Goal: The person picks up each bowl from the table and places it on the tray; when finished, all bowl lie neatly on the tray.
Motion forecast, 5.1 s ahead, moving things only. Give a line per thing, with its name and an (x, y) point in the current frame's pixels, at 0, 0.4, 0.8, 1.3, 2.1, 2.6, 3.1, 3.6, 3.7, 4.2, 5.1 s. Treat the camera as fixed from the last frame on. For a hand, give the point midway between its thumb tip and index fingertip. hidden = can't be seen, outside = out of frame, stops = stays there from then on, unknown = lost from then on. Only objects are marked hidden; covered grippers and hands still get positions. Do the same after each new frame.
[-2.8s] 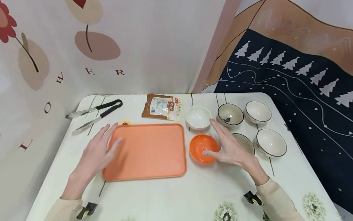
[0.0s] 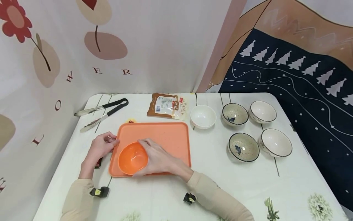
orange plastic bowl: (133, 159) (121, 165) (118, 164) stops
right hand: (130, 158) (118, 164) (115, 163) (112, 163) (113, 161) (145, 130) (179, 112) (196, 112) (198, 113) (201, 118) (201, 117)

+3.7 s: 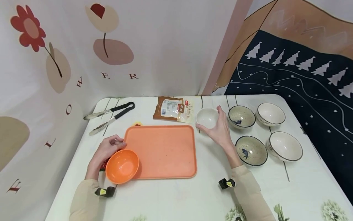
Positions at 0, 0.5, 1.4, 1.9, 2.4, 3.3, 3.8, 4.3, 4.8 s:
plain white bowl: (208, 119) (208, 119) (209, 119) (199, 116) (174, 118) (143, 131) (137, 129) (130, 130) (131, 131)
right hand: (204, 116) (207, 121) (206, 120) (197, 118) (173, 119) (141, 131) (133, 130) (128, 130) (134, 126)

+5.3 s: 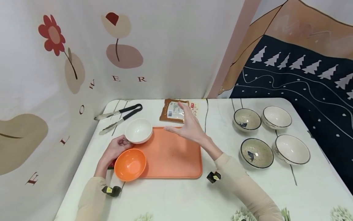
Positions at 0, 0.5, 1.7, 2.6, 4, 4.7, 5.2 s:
larger speckled fish-pattern bowl: (257, 153) (257, 153) (257, 153) (255, 152) (213, 147) (185, 154) (169, 161)
right hand: (167, 114) (204, 111) (255, 140) (254, 153) (208, 147) (181, 154) (166, 161)

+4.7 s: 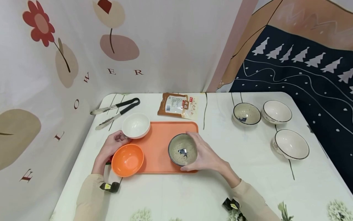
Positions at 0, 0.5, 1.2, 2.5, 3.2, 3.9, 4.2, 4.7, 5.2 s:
larger speckled fish-pattern bowl: (183, 150) (167, 157) (159, 160) stops
smaller speckled fish-pattern bowl: (247, 114) (247, 114) (247, 114) (247, 114) (247, 114) (247, 114) (247, 113) (247, 114) (240, 112)
right hand: (179, 150) (164, 157) (155, 161) (172, 138) (217, 108) (241, 109) (243, 112) (244, 112) (236, 111)

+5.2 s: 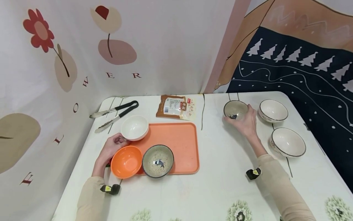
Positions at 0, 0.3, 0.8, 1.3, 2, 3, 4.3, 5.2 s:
smaller speckled fish-pattern bowl: (236, 111) (228, 110) (213, 112) (194, 118) (168, 127) (162, 131) stops
right hand: (233, 110) (225, 110) (210, 112) (191, 118) (164, 127) (157, 126) (192, 109) (269, 101)

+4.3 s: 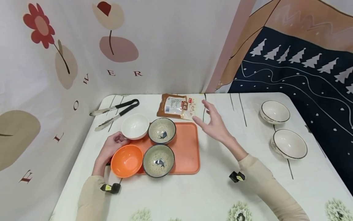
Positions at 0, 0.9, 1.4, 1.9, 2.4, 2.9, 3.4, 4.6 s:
large cream bowl with dark rim: (290, 144) (290, 144) (290, 144) (290, 144) (289, 142) (289, 141) (281, 133) (224, 137)
right hand: (194, 108) (272, 103) (294, 122) (292, 137) (289, 145) (288, 143) (280, 134) (220, 138)

